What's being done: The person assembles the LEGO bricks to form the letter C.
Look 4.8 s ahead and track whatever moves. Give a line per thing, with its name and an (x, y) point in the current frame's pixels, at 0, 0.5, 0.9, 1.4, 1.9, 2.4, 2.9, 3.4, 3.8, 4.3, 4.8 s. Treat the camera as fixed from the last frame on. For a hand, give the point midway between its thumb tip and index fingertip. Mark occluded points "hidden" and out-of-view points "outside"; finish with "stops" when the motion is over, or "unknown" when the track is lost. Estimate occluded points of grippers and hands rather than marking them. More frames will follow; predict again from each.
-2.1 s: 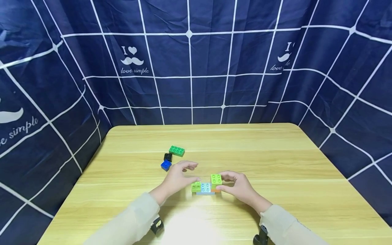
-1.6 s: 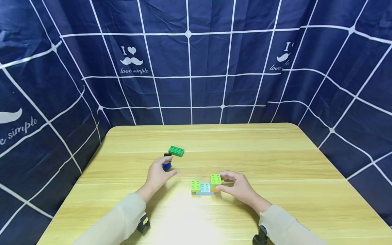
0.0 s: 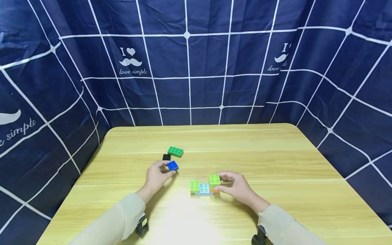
dark blue square LEGO brick: (173, 166) (195, 169) (210, 174) (214, 175) stops
left hand: (178, 169) (201, 172) (217, 177) (220, 179) (221, 180) (221, 180) (221, 181) (220, 180) (217, 177) (190, 156) (182, 152)

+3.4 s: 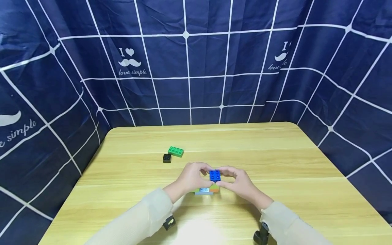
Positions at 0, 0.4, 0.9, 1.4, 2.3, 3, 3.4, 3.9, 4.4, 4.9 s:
long green LEGO brick: (176, 152) (176, 152) (176, 152) (176, 151) (179, 152) (179, 150) (187, 153) (204, 169) (205, 172) (205, 173)
left hand: (220, 179) (217, 177) (190, 156) (182, 151) (182, 155) (181, 152) (190, 155) (206, 170) (207, 174) (207, 175)

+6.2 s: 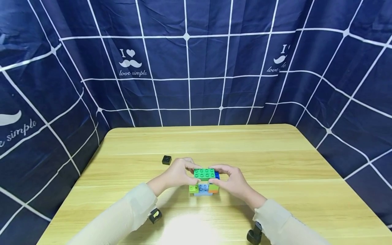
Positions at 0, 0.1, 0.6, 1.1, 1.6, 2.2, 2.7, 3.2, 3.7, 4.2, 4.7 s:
black square LEGO brick: (167, 160) (167, 160) (167, 160) (167, 160) (167, 160) (167, 163) (178, 170) (189, 178) stops
left hand: (206, 177) (206, 177) (198, 172) (178, 159) (173, 160) (172, 164) (185, 173) (197, 180) stops

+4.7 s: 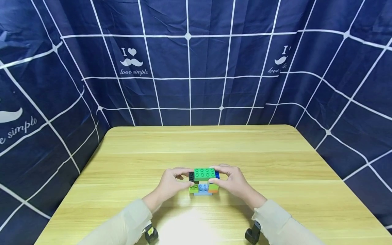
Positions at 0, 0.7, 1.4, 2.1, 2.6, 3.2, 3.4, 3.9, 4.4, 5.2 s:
dark blue square LEGO brick: (217, 175) (217, 175) (211, 181) (201, 183) (202, 183) (194, 176) (192, 174) (190, 172) (191, 169) (191, 165)
long green LEGO brick: (205, 174) (204, 175) (202, 170) (201, 168) (201, 168) (204, 167) (203, 166) (202, 167) (202, 164) (199, 160)
black square LEGO brick: (192, 177) (192, 177) (192, 166) hidden hidden (213, 164) (214, 167) (214, 169) (211, 170) (208, 166)
left hand: (199, 179) (199, 179) (198, 166) (196, 160) (203, 175) (197, 174) (196, 174) (194, 175) (194, 172) (194, 169)
right hand: (214, 175) (215, 176) (220, 181) (220, 170) (213, 158) (222, 165) (223, 166) (220, 170) (219, 170) (216, 166)

